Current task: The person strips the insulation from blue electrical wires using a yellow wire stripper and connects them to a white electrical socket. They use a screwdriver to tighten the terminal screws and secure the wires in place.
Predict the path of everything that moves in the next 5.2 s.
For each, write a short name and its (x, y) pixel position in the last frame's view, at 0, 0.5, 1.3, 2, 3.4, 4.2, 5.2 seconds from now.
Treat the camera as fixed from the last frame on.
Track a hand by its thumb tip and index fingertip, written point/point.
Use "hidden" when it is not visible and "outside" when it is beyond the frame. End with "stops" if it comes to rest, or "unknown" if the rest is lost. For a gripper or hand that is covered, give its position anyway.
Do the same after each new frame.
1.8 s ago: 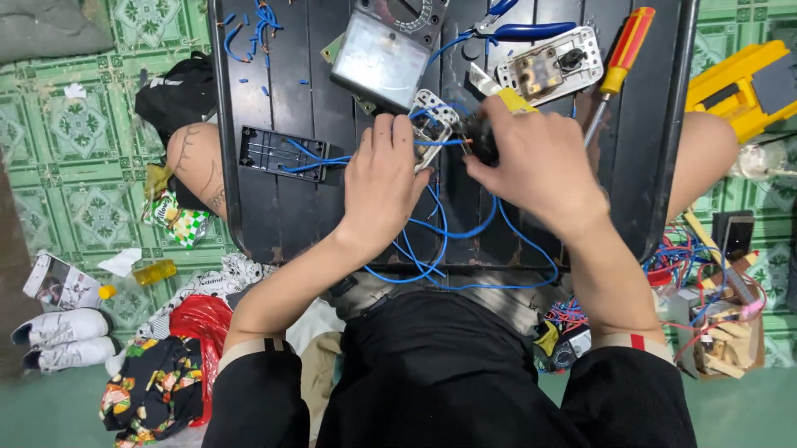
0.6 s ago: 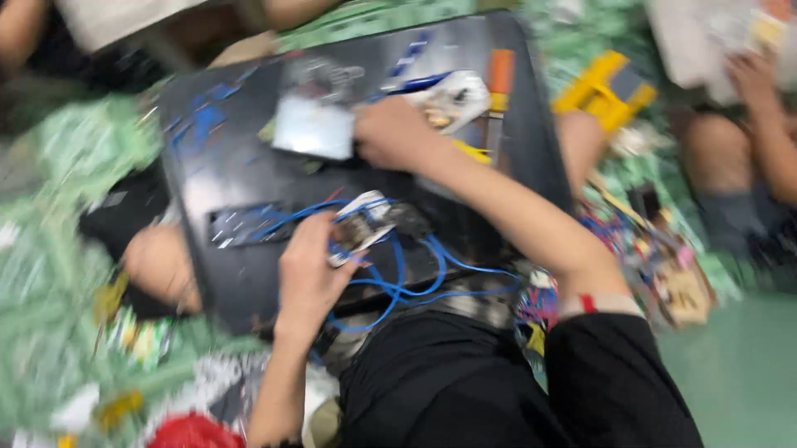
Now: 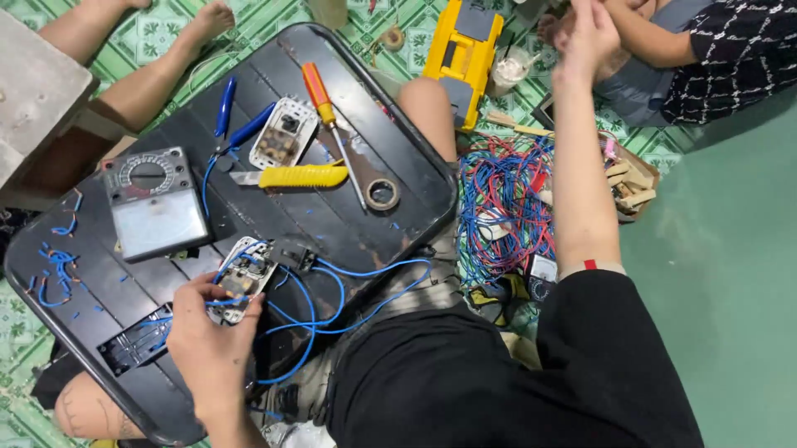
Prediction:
black switch block: (295, 258) (295, 258) (295, 258) (274, 241) (251, 223) stops
pair of blue wires: (230, 302) (217, 270) (195, 337) (183, 319) (91, 337) (91, 334) (155, 260)
left hand: (256, 300)/(219, 297) (205, 315)/(212, 273) (194, 257)/(202, 238) (164, 254)/(173, 244) (147, 279)/(175, 266) (151, 269)/(176, 262) (160, 277)/(183, 268)
right hand: outside/(568, 15) (578, 59)/(571, 61) (529, 47)/(535, 66) (284, 259)/(256, 223) (266, 233)/(234, 208) (262, 236)/(227, 207) (261, 238)/(228, 206)

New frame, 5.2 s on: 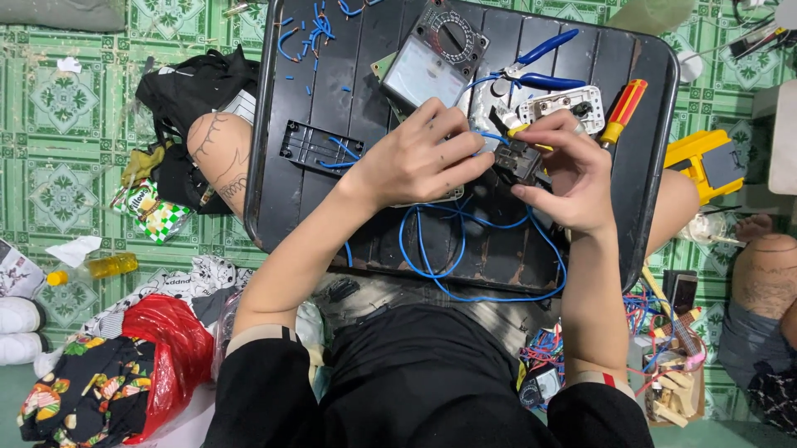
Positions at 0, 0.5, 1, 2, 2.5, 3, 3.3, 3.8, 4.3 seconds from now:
black switch block: (518, 161) (520, 174) (521, 175) (516, 173) (508, 163) (509, 153) (505, 155) (498, 148) (484, 147)
pair of blue wires: (488, 137) (485, 152) (484, 153) (486, 157) (475, 147) (359, 271) (358, 271) (352, 278) (356, 272)
left hand: (485, 156)/(487, 160) (483, 168)/(492, 173) (483, 172)/(494, 174) (494, 172)/(486, 179) (481, 158)/(470, 172) (470, 147)/(484, 138) (469, 159)/(488, 135) (469, 153)/(481, 130) (462, 160)/(454, 152)
right hand: (508, 183)/(520, 138) (514, 203)/(516, 154) (514, 203)/(517, 156) (509, 205)/(511, 159) (504, 182)/(510, 139) (502, 165)/(501, 136) (500, 166)/(502, 135) (496, 171)/(522, 116) (593, 150)/(600, 151)

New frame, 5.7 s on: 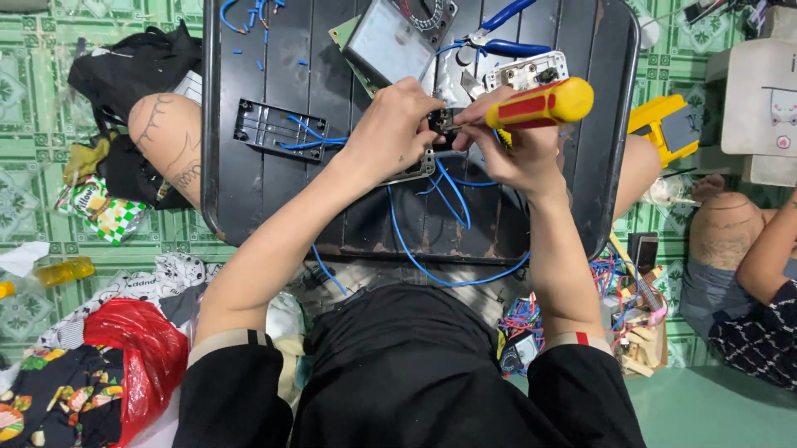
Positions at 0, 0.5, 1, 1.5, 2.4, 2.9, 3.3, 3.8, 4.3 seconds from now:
black switch block: (446, 122) (444, 121) (449, 116) (458, 114) (457, 103) (459, 102) (450, 106) stops
red and yellow screwdriver: (508, 115) (509, 108) (511, 87) (506, 61) (523, 69) (516, 73) (520, 57) (504, 57) (505, 75)
analog multimeter: (401, 37) (401, 37) (401, 37) (401, 13) (393, 10) stops
left hand: (430, 137)/(442, 107) (435, 132)/(442, 106) (449, 130)/(434, 109) (442, 115)/(453, 97) (431, 103)/(435, 108) (430, 105)/(441, 99) (432, 97)/(476, 87) (423, 106)/(452, 98) (426, 96)/(458, 98)
right hand: (466, 122)/(465, 121) (461, 126)/(457, 119) (461, 112)/(462, 101) (472, 91)/(482, 89) (479, 87)/(474, 90) (469, 93)/(473, 94) (470, 89)/(472, 91) (471, 94)/(463, 90) (472, 97)/(465, 93)

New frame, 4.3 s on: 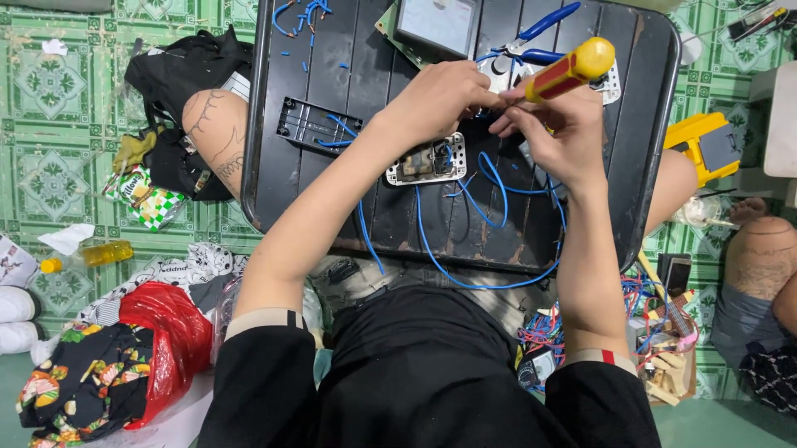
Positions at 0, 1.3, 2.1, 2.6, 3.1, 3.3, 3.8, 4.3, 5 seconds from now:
black switch block: (483, 115) (482, 119) (475, 131) (476, 133) (476, 132) (475, 132) (476, 131) (489, 119) (510, 73)
red and yellow screwdriver: (543, 86) (535, 83) (530, 116) (534, 103) (531, 100) (537, 101) (534, 102) (555, 127) (645, 105)
left hand: (460, 105)/(492, 108) (458, 106)/(485, 112) (448, 126)/(493, 130) (447, 126)/(479, 137) (449, 128)/(479, 135) (447, 126)/(497, 134) (447, 126)/(463, 132) (481, 121)/(512, 92) (485, 88)/(505, 47)
right hand: (508, 106)/(502, 101) (513, 101)/(513, 105) (499, 128)/(506, 121) (485, 123)/(504, 123) (500, 123)/(495, 114) (497, 118)/(501, 117) (489, 117)/(502, 117) (502, 129)/(514, 109) (574, 87)/(623, 48)

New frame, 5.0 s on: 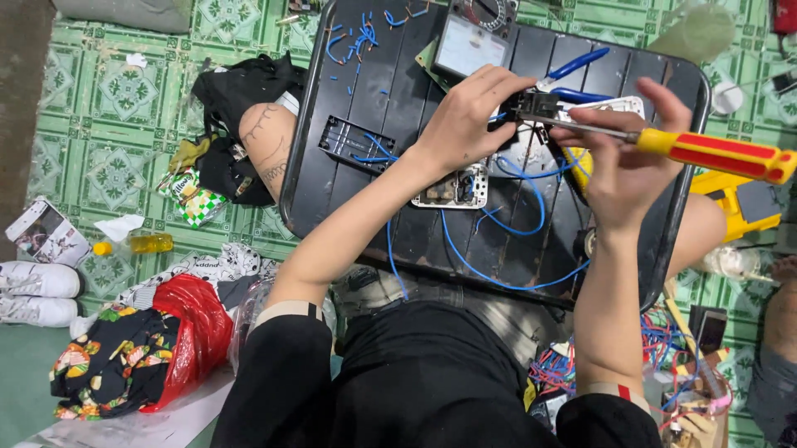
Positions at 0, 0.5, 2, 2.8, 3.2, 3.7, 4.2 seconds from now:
black switch block: (534, 106) (519, 91) (523, 115) (509, 73) (508, 103) (496, 118) (497, 108)
red and yellow screwdriver: (660, 142) (714, 131) (569, 218) (775, 203) (689, 110) (625, 143) (579, 198)
pair of blue wires: (390, 236) (412, 211) (417, 208) (408, 188) (412, 179) (391, 194) (395, 194)
left hand: (510, 118)/(531, 82) (500, 112)/(502, 85) (505, 148)/(524, 89) (485, 73)/(507, 51) (487, 84)/(511, 89) (487, 99)/(500, 106) (482, 117)/(484, 103)
right hand: (593, 122)/(639, 89) (636, 136)/(688, 130) (594, 231)/(601, 221) (788, 168)/(792, 164) (668, 96)/(669, 102) (623, 141)/(635, 133) (683, 116)/(651, 114)

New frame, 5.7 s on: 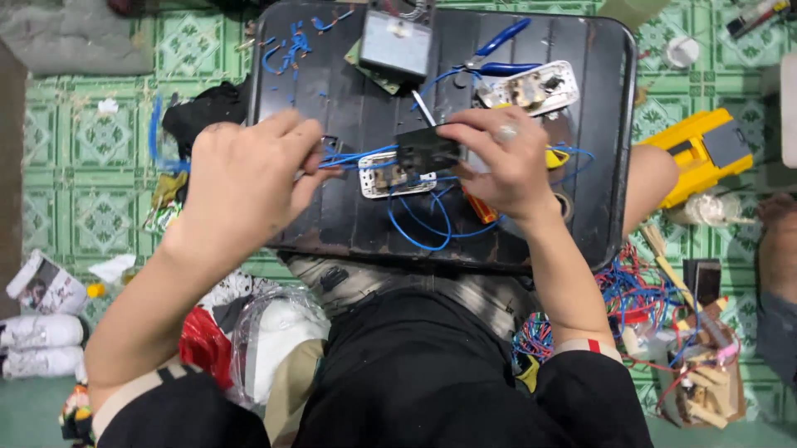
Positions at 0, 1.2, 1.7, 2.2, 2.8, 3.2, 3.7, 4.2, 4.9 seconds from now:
black switch block: (427, 152) (467, 140) hidden hidden (438, 129) (438, 129) (438, 129) (438, 129) (429, 123)
pair of blue wires: (305, 162) (253, 107) (337, 58) (356, 49) (419, 60) (430, 61) (436, 61) (441, 54) (366, 36)
left hand: (329, 168)/(298, 163) (193, 120)/(199, 111) (306, 29)/(326, 43) (434, 102)/(428, 82) (418, 83)/(409, 88) (396, 68)/(391, 76) (425, 105)/(419, 85) (424, 104)/(427, 89) (375, 53)/(373, 53)
right hand: (450, 144)/(443, 130) (473, 159)/(487, 129) (426, 91)/(420, 83) (431, 90)/(428, 90) (431, 103)/(426, 112) (448, 109)/(446, 118) (440, 103)/(435, 110) (424, 111)/(426, 112) (417, 157)/(418, 71)

